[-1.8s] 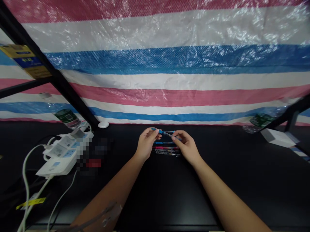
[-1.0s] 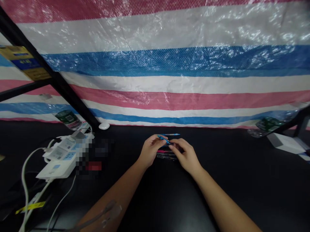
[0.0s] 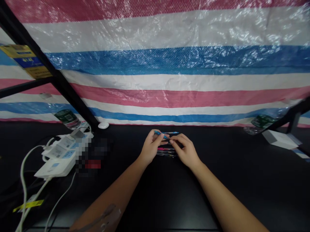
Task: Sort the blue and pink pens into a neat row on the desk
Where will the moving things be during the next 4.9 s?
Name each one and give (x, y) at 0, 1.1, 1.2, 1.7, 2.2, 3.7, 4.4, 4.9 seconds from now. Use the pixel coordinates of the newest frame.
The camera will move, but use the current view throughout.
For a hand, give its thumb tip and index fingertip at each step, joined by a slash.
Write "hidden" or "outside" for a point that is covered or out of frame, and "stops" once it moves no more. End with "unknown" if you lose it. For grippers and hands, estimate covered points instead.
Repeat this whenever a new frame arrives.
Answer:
blue pen: (165, 137) (170, 138) (171, 139) (171, 138) (171, 137) (168, 141) (169, 145) (169, 145)
left hand: (164, 134)/(162, 134) (166, 137)/(165, 135) (167, 137)/(166, 135) (166, 137)/(165, 135) (165, 135)/(164, 133) (168, 147)/(167, 139) (171, 159)/(171, 144) (172, 159)/(171, 144)
right hand: (172, 141)/(169, 139) (173, 140)/(176, 141) (174, 138)/(175, 140) (172, 140)/(172, 143) (178, 136)/(174, 141) (175, 140)/(174, 141) (175, 137)/(171, 135) (175, 138)/(174, 136)

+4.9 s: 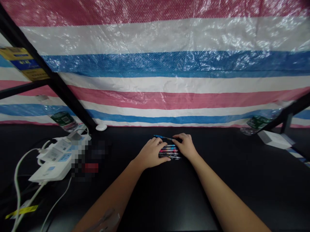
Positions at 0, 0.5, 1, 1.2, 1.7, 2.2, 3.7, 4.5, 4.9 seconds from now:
left hand: (170, 160)/(169, 145) (164, 141)/(165, 139) (156, 133)/(159, 134) (155, 132)/(158, 133) (156, 132)/(158, 133) (160, 135)/(160, 135) (160, 134)/(158, 134) (166, 140)/(165, 137) (166, 141)/(166, 138)
right hand: (173, 139)/(172, 138) (179, 133)/(177, 140) (174, 137)/(172, 142) (172, 140)/(172, 137) (174, 137)/(169, 139) (172, 141)/(170, 138) (173, 141)/(172, 139) (171, 141)/(169, 143) (171, 141)/(170, 148)

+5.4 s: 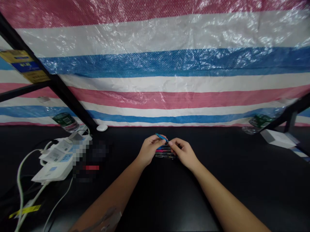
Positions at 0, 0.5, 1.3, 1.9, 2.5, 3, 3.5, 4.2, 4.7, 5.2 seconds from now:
blue pen: (167, 140) (167, 136) (168, 135) (165, 135) (166, 144) hidden hidden hidden (165, 134) (165, 134)
pink pen: (165, 151) (165, 151) (165, 151) (165, 151) (165, 151) (167, 156) (166, 153) (165, 142) stops
clear black pen: (167, 157) (167, 157) (167, 157) (167, 157) (167, 157) (168, 161) hidden hidden (166, 146) (166, 152)
clear black pen: (165, 154) (165, 154) (165, 154) (165, 154) (165, 154) (167, 158) hidden hidden (164, 142) (164, 142)
left hand: (165, 140)/(165, 138) (162, 137)/(161, 133) (161, 136)/(162, 132) (160, 136)/(160, 132) (161, 144)/(164, 144) (169, 162)/(168, 146) (166, 155)/(167, 144) (166, 146)/(165, 133) (147, 141)/(149, 131) (144, 140)/(150, 133)
right hand: (169, 142)/(169, 147) (182, 132)/(171, 134) (185, 131)/(178, 131) (181, 132)/(176, 133) (174, 141)/(173, 143) (172, 148)/(168, 142) (168, 156)/(165, 143) (168, 143)/(166, 133) (173, 147)/(172, 144) (174, 147)/(175, 149)

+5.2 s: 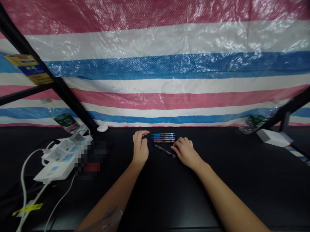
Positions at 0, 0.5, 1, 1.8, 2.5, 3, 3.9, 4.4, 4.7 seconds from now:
clear black pen: (165, 151) (165, 137) (163, 140) (163, 143) (163, 142) (161, 141) (158, 138) stops
left hand: (144, 139)/(149, 133) (145, 134)/(148, 131) (153, 134)/(154, 134) (151, 133)/(151, 134) (151, 134)/(151, 135) (156, 136)/(155, 137) (156, 136)/(156, 135) (150, 132)/(151, 136) (153, 134)/(154, 135)
right hand: (172, 146)/(174, 149) (171, 142)/(170, 150) (172, 140)/(169, 148) (171, 140)/(166, 147) (168, 146)/(169, 141) (166, 147)/(164, 149) stops

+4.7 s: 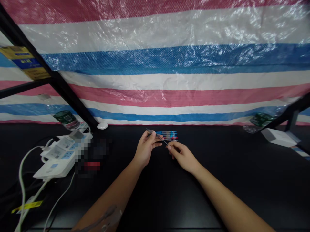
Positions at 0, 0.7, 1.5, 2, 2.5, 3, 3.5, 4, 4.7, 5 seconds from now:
clear black pen: (158, 137) (164, 139) (166, 140) (167, 142) (167, 142) (167, 142) (167, 141) (168, 141) (169, 138) (169, 138)
left hand: (155, 132)/(155, 134) (164, 139)/(164, 138) (164, 139)/(164, 138) (167, 142)/(167, 139) (168, 142)/(169, 140) (167, 142)/(168, 140) (166, 142)/(167, 139) (166, 141)/(167, 140) (163, 140)/(163, 136) (163, 140)/(163, 136)
right hand: (168, 147)/(167, 150) (171, 146)/(167, 140) (171, 145)/(171, 143) (170, 145)/(171, 144) (171, 143)/(172, 152) (169, 144)/(171, 149) (171, 143)/(169, 149) (174, 141)/(170, 148) (185, 133)/(176, 135) (185, 134)/(176, 135)

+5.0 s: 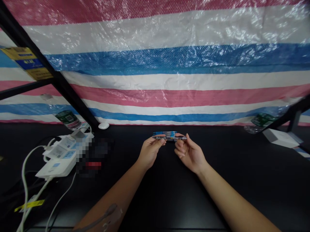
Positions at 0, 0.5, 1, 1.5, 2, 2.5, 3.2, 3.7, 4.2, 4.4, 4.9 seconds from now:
clear black pen: (170, 138) (166, 147) (165, 155) stops
clear black pen: hidden (167, 141) (166, 141) (166, 143) (168, 140) (167, 138) (165, 138) (166, 140) (165, 140) (167, 142) (160, 137)
left hand: (164, 140)/(164, 136) (155, 144)/(160, 136) (157, 142)/(160, 140) (157, 143)/(159, 142) (159, 137)/(159, 136) (156, 134)/(157, 132) (161, 138)/(161, 133) (163, 138)/(162, 136) (164, 140)/(163, 137) (166, 141)/(166, 139) (155, 131)/(156, 136)
right hand: (186, 134)/(177, 135) (173, 151)/(171, 151) (170, 156)/(170, 156) (170, 155)/(169, 154) (181, 135)/(177, 142) (178, 137)/(175, 145) (174, 141)/(172, 144) (172, 144)/(171, 143) (171, 146)/(172, 143) (170, 145)/(168, 143) (171, 145)/(169, 147)

